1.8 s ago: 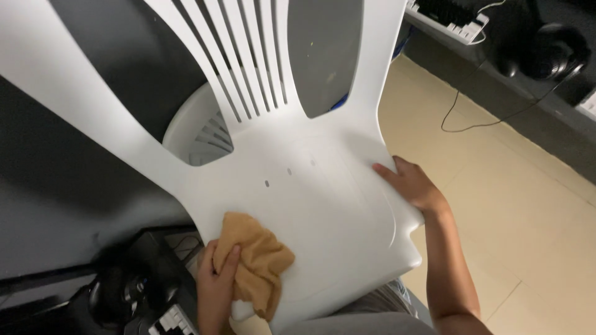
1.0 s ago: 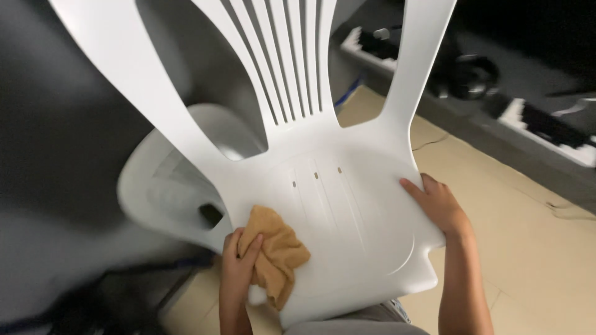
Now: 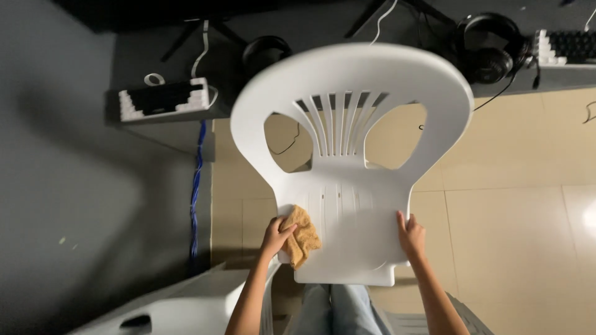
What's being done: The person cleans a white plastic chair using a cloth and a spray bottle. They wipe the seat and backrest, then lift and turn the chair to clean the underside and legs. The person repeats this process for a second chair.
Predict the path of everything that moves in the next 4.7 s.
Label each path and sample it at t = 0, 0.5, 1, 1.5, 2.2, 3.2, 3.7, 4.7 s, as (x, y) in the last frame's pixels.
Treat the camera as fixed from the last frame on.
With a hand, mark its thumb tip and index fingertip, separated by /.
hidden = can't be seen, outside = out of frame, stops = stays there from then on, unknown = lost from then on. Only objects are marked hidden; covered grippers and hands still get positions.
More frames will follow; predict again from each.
orange-tan cleaning cloth: (301, 235) (310, 210) (309, 212) (305, 217) (231, 301) outside outside outside
left hand: (296, 225)/(290, 219) (307, 202)/(304, 200) (309, 204)/(303, 202) (303, 217)/(299, 213) (234, 305)/(231, 292) outside outside outside
right hand: (398, 212)/(405, 225) (379, 197)/(384, 209) (374, 199)/(382, 200) (316, 215)/(319, 205) (225, 312)/(222, 283) outside outside outside

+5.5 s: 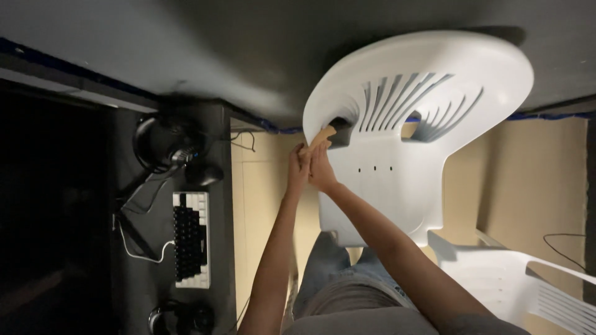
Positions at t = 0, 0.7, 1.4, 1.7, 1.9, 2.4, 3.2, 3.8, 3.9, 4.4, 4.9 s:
orange-tan cleaning cloth: (319, 140) (380, 165) (337, 204) (392, 192) (424, 159) (412, 196) (469, 126) (523, 51) (507, 42) (410, 66) (395, 108)
left hand: (308, 153)/(301, 143) (343, 197)/(338, 189) (346, 221)/(330, 207) (382, 236)/(374, 215) (390, 225)/(382, 204) (405, 227)/(400, 205) (465, 158)/(458, 137) (525, 127)/(527, 76) (514, 114)/(515, 65) (426, 120)/(394, 89) (398, 142)/(368, 118)
right hand: (305, 163)/(314, 143) (369, 172)/(375, 147) (331, 230)/(325, 210) (385, 211)/(378, 195) (408, 175)/(407, 156) (407, 217)/(402, 202) (500, 130)/(478, 118) (516, 79)/(510, 47) (493, 66)/(488, 32) (398, 92)/(374, 80) (389, 121)/(362, 111)

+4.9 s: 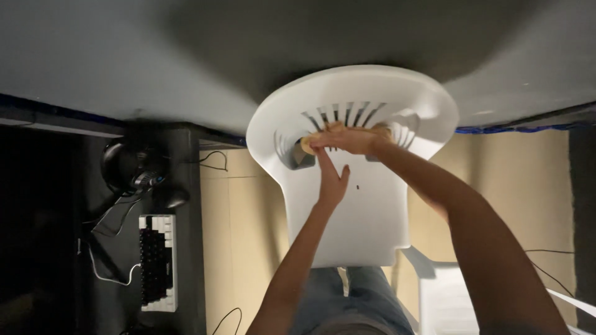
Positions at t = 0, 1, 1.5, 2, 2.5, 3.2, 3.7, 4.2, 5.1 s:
orange-tan cleaning cloth: (340, 136) (340, 186) (343, 195) (313, 219) (308, 222) (306, 224) (300, 242) (308, 289) (383, 329)
white plastic chair: (342, 158) (342, 158) (342, 158) (337, 163) (335, 163) (334, 160) (344, 175) (365, 221) (502, 316)
left hand: (348, 166)/(318, 144) (344, 199)/(327, 178) (342, 211)/(335, 189) (308, 232)/(293, 210) (306, 230)/(294, 209) (296, 229)/(290, 210) (291, 248)/(286, 227) (295, 298)/(286, 273) (366, 332)/(359, 304)
right hand: (334, 148)/(310, 138) (339, 183)/(337, 166) (401, 201)/(399, 193) (384, 206)/(405, 200) (377, 208)/(401, 202) (385, 215)/(405, 205) (417, 261)/(431, 252) outside/(465, 319) outside

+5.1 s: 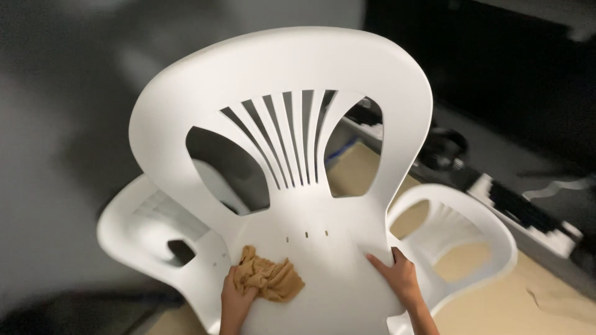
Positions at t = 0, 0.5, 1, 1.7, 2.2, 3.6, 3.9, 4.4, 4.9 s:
orange-tan cleaning cloth: (269, 276) outside (389, 326) (407, 307) (393, 311) (326, 266) (268, 256) (214, 235) (186, 185)
white plastic chair: (301, 201) (313, 254) (472, 314) (472, 307) (441, 311) (443, 302) stops
left hand: (256, 285)/(240, 266) outside/(250, 330) (376, 317)/(378, 293) (399, 300)/(401, 285) (388, 306)/(390, 289) (318, 265)/(320, 260) (256, 256)/(256, 246) (200, 241)/(198, 233) (175, 188)/(173, 180)
right hand: (368, 256)/(382, 261) (392, 330)/(404, 327) outside outside outside (343, 272)/(344, 267) (283, 260)/(287, 244) (236, 225)/(236, 220) (187, 185)/(200, 166)

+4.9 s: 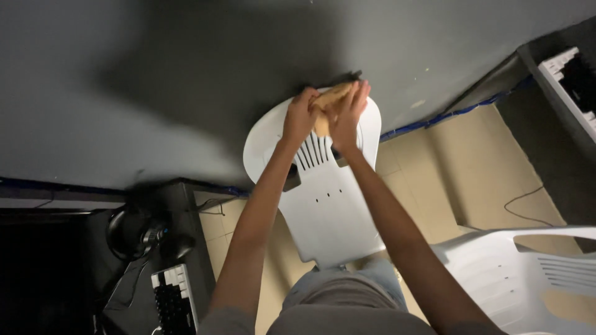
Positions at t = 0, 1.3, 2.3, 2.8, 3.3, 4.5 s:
orange-tan cleaning cloth: (332, 104) (285, 121) (274, 173) (321, 184) (312, 200) (354, 148)
left hand: (316, 105)/(317, 94) (233, 116)/(253, 116) (266, 191)/(258, 185) (297, 212)/(275, 206) (290, 213)/(287, 208) (354, 194)/(350, 182)
right hand: (330, 104)/(357, 82) (268, 124)/(282, 107) (261, 194)/(270, 174) (313, 192)/(311, 175) (299, 215)/(302, 194) (360, 159)/(353, 155)

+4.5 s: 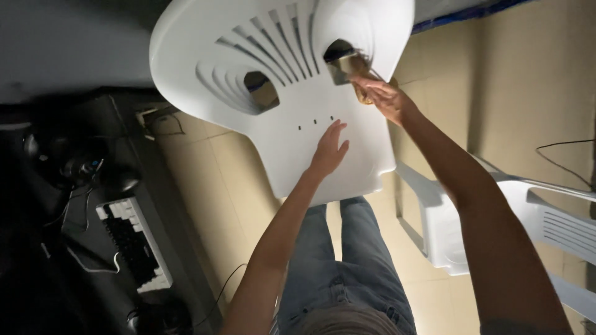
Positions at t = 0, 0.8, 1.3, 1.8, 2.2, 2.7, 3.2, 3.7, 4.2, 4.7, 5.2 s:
orange-tan cleaning cloth: (359, 74) (337, 15) outside (284, 56) (298, 85) (302, 132) (312, 163) (298, 176) (292, 176) (297, 181) (290, 188)
white plastic chair: (304, 91) (304, 91) (304, 91) (304, 91) (304, 91) (304, 91) (304, 91) (310, 102) (306, 104) (310, 103) (305, 93)
left hand: (346, 143)/(344, 125) (371, 73)/(348, 25) (242, 70)/(214, 38) (266, 91)/(250, 76) (285, 111)/(278, 100) (312, 154)/(291, 137) (306, 166)/(296, 154) (291, 175)/(259, 169) (287, 172)/(262, 168) (289, 175)/(271, 171) (277, 182)/(254, 175)
right hand: (364, 92)/(355, 85) (382, 20)/outside (259, 28)/(222, 17) (269, 72)/(246, 71) (286, 98)/(270, 95) (288, 137)/(287, 122) (360, 130)/(357, 125) (370, 140)/(393, 128) (366, 142)/(378, 140) (372, 146)/(377, 141) (389, 153)/(397, 144)

